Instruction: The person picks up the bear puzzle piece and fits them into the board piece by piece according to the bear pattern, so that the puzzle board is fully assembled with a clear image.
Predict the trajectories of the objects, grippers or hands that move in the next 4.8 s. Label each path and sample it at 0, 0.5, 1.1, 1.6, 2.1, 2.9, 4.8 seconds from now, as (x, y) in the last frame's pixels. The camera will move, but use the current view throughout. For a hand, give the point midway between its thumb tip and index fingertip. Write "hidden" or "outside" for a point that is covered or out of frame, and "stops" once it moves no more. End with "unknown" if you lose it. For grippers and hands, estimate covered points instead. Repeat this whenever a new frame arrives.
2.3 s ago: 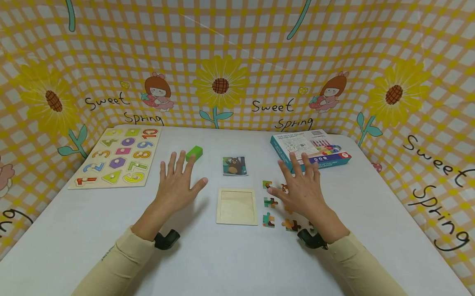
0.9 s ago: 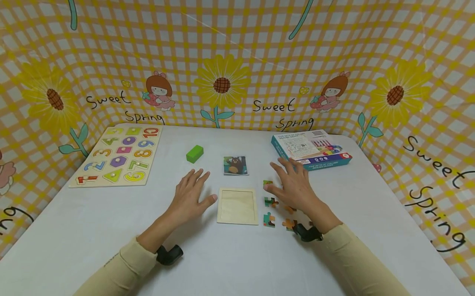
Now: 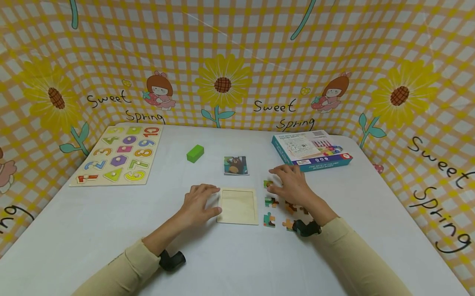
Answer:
green corner puzzle piece: (268, 184) (268, 184) (268, 184) (268, 184) (267, 184) (264, 182) (228, 194)
right hand: (280, 179) (282, 182) (283, 185) (283, 184) (283, 185) (280, 182) (245, 194)

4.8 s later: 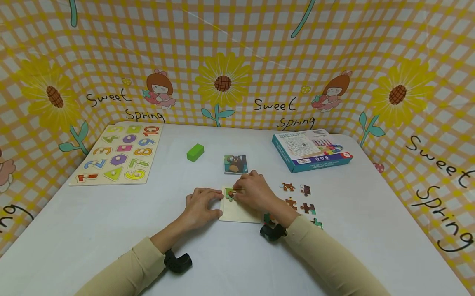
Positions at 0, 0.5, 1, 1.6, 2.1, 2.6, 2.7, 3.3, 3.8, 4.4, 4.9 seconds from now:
bear head puzzle piece: (288, 187) (288, 187) (288, 187) (288, 187) (288, 187) (287, 187) (287, 187) (288, 187) (284, 185) (265, 190) (248, 194)
right hand: (246, 192) (245, 193) (245, 193) (266, 186) (291, 184) (301, 186) (302, 186) (303, 187) (299, 186) (280, 190) (264, 194)

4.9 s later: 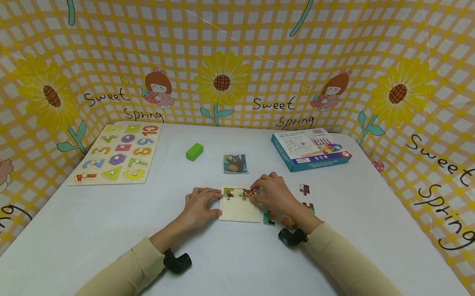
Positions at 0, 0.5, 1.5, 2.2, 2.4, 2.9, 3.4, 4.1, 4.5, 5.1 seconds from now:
dark purple corner puzzle piece: (304, 189) (304, 189) (304, 189) (304, 189) (304, 189) (304, 189) (305, 189) (305, 189) (301, 188) (270, 192)
right hand: (263, 193) (256, 192) (249, 192) (257, 190) (271, 187) (305, 187) (319, 189) (320, 189) (315, 188) (285, 192)

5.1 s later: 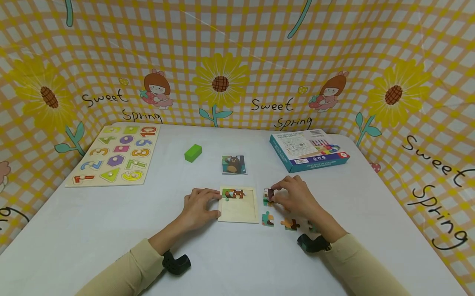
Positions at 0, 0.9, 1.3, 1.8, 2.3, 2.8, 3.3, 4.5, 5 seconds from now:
dark purple corner puzzle piece: (269, 193) (249, 194) stops
teal green edge puzzle piece: (267, 203) hidden hidden hidden hidden hidden (269, 200) (254, 202) (234, 204)
right hand: (284, 193) (264, 194) (263, 194) (259, 194) (260, 193) (275, 195) (282, 200) (268, 201) (249, 202)

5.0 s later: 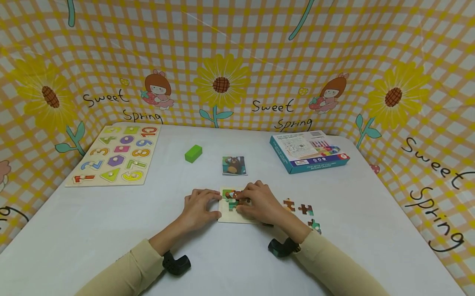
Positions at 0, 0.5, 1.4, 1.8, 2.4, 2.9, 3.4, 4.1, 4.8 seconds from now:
bear belly puzzle piece: (289, 204) (289, 204) (289, 204) (289, 204) (289, 204) (289, 204) (289, 204) (270, 203) (240, 203)
right hand: (249, 203) (242, 202) (242, 202) (242, 203) (273, 199) (300, 205) (304, 205) (285, 204) (256, 203)

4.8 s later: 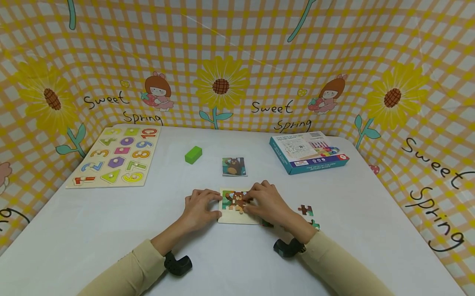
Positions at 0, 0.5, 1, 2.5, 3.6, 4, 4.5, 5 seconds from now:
brown and teal edge puzzle piece: (306, 210) (306, 210) (306, 210) (306, 209) (295, 206) (264, 205) (249, 203) (248, 204)
right hand: (256, 204) (254, 203) (250, 203) (319, 208) (311, 207) (281, 205) (266, 204) (264, 204)

